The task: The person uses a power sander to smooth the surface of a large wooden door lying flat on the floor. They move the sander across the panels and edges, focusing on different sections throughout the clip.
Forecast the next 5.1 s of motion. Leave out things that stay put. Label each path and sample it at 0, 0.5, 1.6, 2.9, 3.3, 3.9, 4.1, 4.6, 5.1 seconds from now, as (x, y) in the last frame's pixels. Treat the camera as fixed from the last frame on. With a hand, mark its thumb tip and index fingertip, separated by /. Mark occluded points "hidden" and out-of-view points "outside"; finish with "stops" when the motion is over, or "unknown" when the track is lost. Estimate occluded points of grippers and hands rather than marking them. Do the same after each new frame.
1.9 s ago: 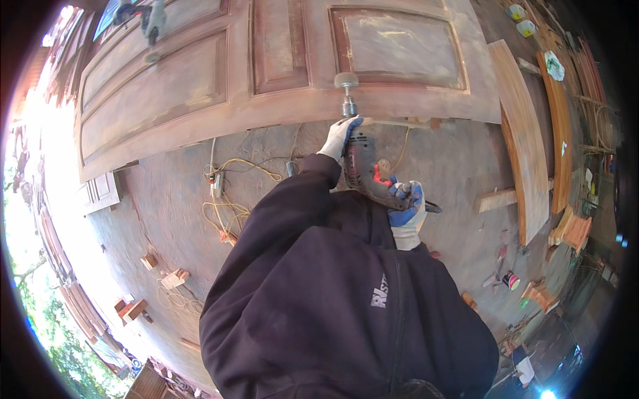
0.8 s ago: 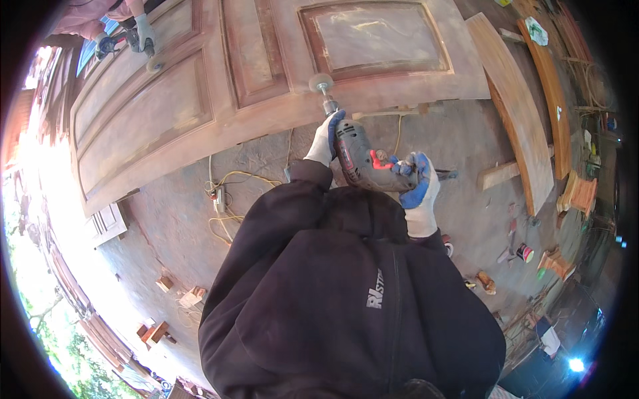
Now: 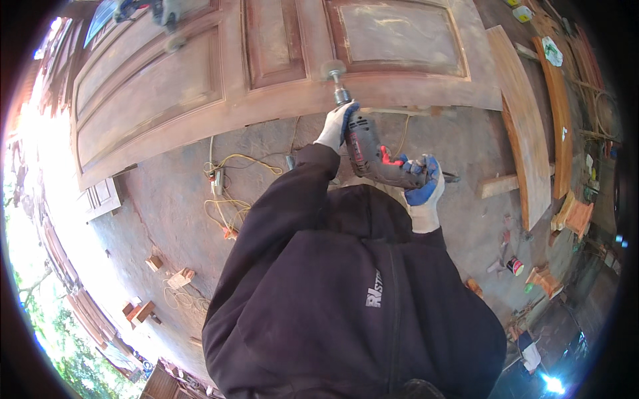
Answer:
gray corded drill with sanding wheel: (364, 150) (361, 149) (471, 145) (450, 139) (471, 146) stops
left hand: (355, 104)/(358, 106) (358, 103)/(360, 107) (465, 109)/(460, 111) (430, 104)/(428, 107) (464, 111)/(459, 115) stops
right hand: (432, 158)/(422, 163) (422, 171)/(411, 176) (512, 170)/(506, 175) (499, 155)/(492, 160) (514, 171)/(509, 175) stops

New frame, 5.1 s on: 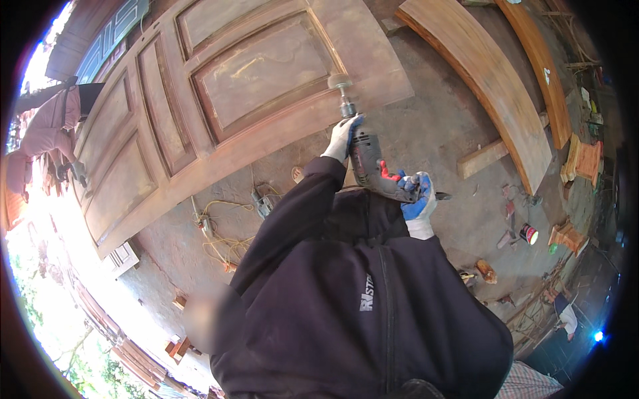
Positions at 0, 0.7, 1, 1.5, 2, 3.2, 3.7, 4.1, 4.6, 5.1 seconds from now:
gray corded drill with sanding wheel: (365, 159) (367, 157) (372, 156) (373, 152) (361, 158) (334, 164) (291, 144) (247, 75) (257, 80) (256, 76)
left hand: (359, 117)/(361, 120) (362, 117)/(363, 119) (366, 115)/(367, 117) (365, 113)/(368, 115) (350, 119)/(352, 120) (310, 130)/(313, 132) (265, 127)/(273, 128) (226, 65)/(234, 65) (234, 83)/(239, 81) (234, 77)/(239, 75)
right hand: (426, 175)/(416, 181) (428, 176)/(417, 181) (430, 178)/(419, 183) (431, 173)/(421, 178) (421, 173)/(411, 180) (395, 154)/(388, 165) (342, 100)/(328, 101) (266, 25)/(266, 30) (257, 26)/(263, 31) (252, 22)/(257, 28)

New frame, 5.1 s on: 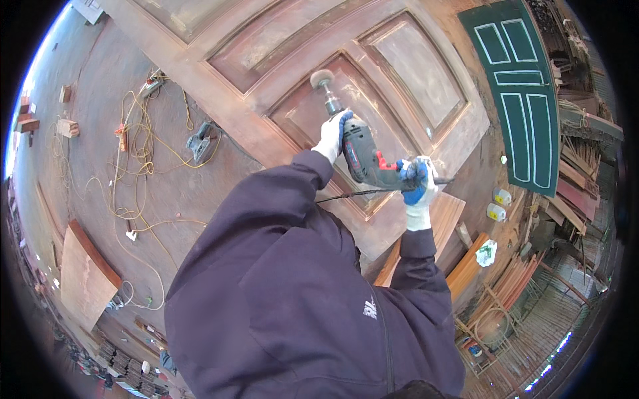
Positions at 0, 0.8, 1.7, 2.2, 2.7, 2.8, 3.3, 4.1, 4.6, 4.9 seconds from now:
gray corded drill with sanding wheel: (360, 152) (345, 168) (335, 171) (345, 154) (368, 187) (366, 185) (329, 143) (354, 187) (358, 174) (373, 202)
left hand: (349, 111)/(351, 113) (331, 127)/(333, 128) (322, 130)/(325, 134) (345, 115)/(347, 119) (387, 158)/(384, 161) (386, 157)/(383, 161) (342, 108)/(340, 115) (373, 157)/(369, 160) (376, 147)/(372, 151) (397, 181)/(392, 183)
right hand: (424, 161)/(418, 166) (407, 176)/(402, 180) (394, 184)/(388, 189) (400, 183)/(394, 186) (397, 236)/(388, 236) (394, 235)/(386, 235) (361, 191)/(354, 188) (379, 241)/(372, 240) (383, 225)/(378, 225) (387, 253)/(379, 254)

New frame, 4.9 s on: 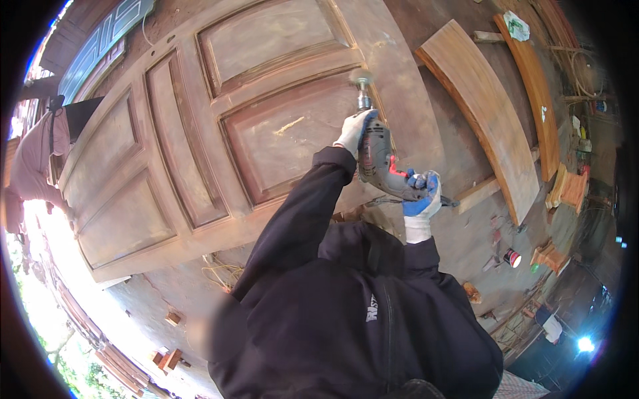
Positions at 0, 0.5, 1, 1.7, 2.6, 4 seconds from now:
gray corded drill with sanding wheel: (375, 154) (383, 160) (387, 201) (337, 188) (343, 201) (356, 255)
left hand: (371, 112)/(372, 116) (379, 118)/(379, 124) (383, 160)/(382, 162) (360, 150)/(353, 155) (362, 162)/(357, 166) (353, 215)/(353, 215)
right hand: (432, 175)/(427, 184) (434, 188)/(428, 190) (436, 229)/(431, 231) (370, 242)/(362, 242) (375, 253)/(366, 258) (409, 282)/(404, 289)

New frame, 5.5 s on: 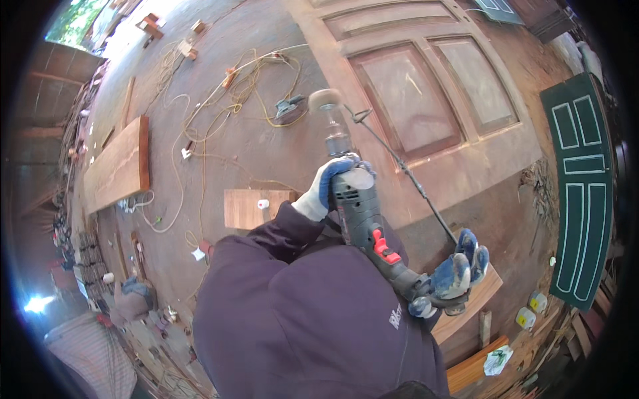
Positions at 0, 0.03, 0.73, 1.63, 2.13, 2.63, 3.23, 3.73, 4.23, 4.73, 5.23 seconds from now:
gray corded drill with sanding wheel: (361, 217) (357, 232) (331, 289) (377, 311) (362, 331) (326, 321) (441, 242) (479, 207) (463, 214) (456, 215) (455, 215)
left hand: (349, 163)/(360, 161) (346, 177)/(357, 174) (303, 257)/(313, 252) (331, 313)/(337, 305) (332, 347)/(332, 334) (297, 332)/(295, 321) (422, 210)/(426, 207) (466, 169)/(466, 173) (447, 178)/(446, 182) (443, 179)/(441, 181) (440, 178)/(440, 182)
right hand: (447, 273)/(466, 254) (447, 292)/(465, 272) (402, 338)/(389, 309) (407, 243)/(395, 248) (344, 185)/(350, 180) (353, 246)/(355, 242) (508, 240)/(496, 240) (534, 220)/(519, 217) (516, 218)/(504, 226) (508, 221)/(498, 232) (508, 221)/(497, 230)

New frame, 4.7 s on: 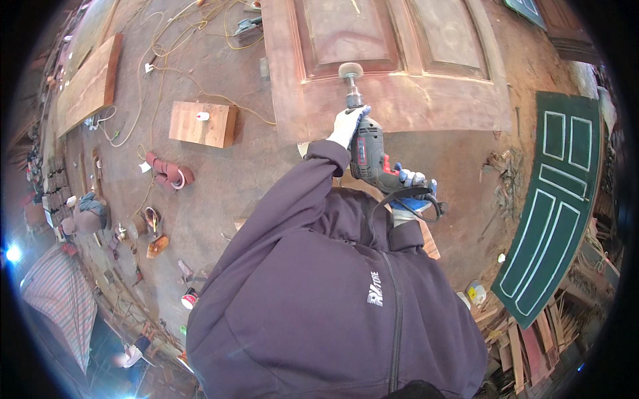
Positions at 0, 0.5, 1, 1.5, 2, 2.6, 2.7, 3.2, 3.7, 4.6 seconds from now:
gray corded drill with sanding wheel: (368, 152) (365, 150) (371, 149) (338, 149) (367, 149) (361, 150) (366, 150) (370, 147) (342, 152) (329, 152)
left hand: (365, 109)/(363, 112) (360, 107)/(360, 111) (367, 107)/(367, 111) (332, 106)/(333, 112) (363, 104)/(363, 111) (359, 105)/(361, 112) (364, 104)/(366, 112) (368, 102)/(371, 110) (336, 106)/(338, 112) (323, 109)/(326, 114)
right hand: (436, 180)/(418, 187) (435, 178)/(415, 184) (439, 178)/(419, 183) (410, 170)/(388, 178) (438, 176)/(419, 179) (435, 175)/(414, 177) (438, 176)/(417, 177) (439, 178)/(418, 178) (409, 176)/(386, 183) (402, 168)/(376, 178)

